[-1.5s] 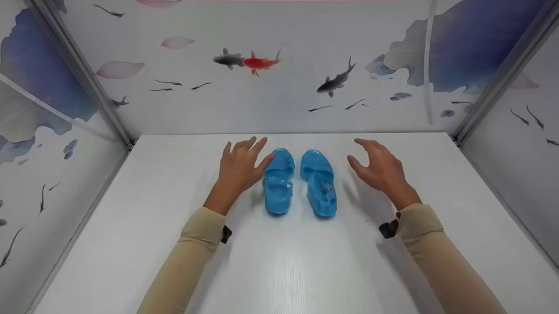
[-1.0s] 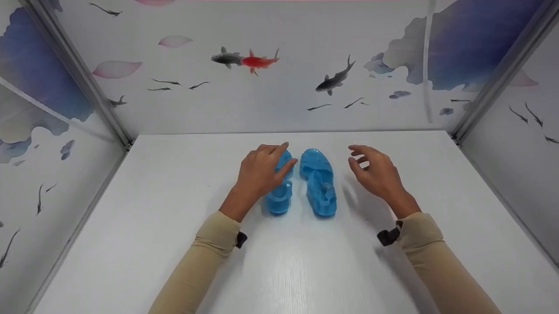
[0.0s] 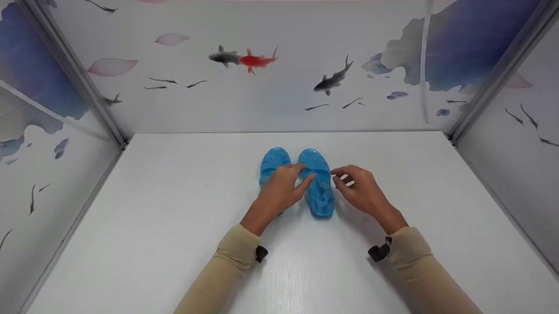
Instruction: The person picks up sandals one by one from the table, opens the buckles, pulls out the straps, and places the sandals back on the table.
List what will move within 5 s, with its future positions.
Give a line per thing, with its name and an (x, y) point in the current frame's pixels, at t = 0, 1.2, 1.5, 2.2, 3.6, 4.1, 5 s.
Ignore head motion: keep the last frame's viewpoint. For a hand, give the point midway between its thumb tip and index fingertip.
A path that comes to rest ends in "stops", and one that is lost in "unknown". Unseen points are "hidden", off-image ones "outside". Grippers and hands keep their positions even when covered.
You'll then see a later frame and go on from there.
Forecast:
blue jelly sandal: (317, 182) (317, 182) (318, 182) (319, 190) (323, 208) stops
left hand: (314, 173) (325, 187) (323, 186) (323, 193) (338, 216) stops
right hand: (336, 177) (330, 192) (331, 191) (334, 201) (342, 221) (344, 224) (343, 226)

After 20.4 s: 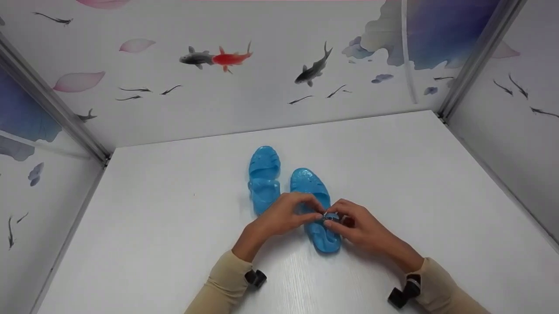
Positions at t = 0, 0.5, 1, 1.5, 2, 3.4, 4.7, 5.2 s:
blue jelly sandal: (314, 209) (315, 210) (315, 210) (315, 210) (315, 210) (316, 211) (315, 209) (313, 196)
left hand: (327, 214) (325, 214) (320, 214) (319, 215) (319, 214) (316, 211) (317, 234) (315, 216)
right hand: (328, 221) (328, 221) (328, 222) (328, 223) (328, 224) (329, 219) (331, 217) (328, 202)

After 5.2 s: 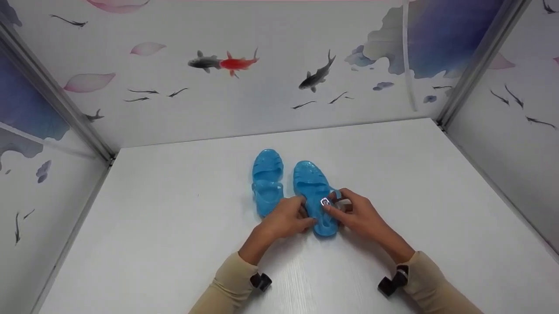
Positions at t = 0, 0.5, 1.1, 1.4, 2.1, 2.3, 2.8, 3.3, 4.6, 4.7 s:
blue jelly sandal: (315, 198) (313, 184) (309, 176) stops
left hand: (317, 218) (313, 195) (314, 194) (317, 195) (303, 179) (280, 172) (257, 183) (262, 186) (267, 191) (266, 191)
right hand: (330, 204) (328, 188) (324, 180) (326, 179) (340, 167) (339, 164) (297, 178) (271, 181) (269, 190) (270, 190)

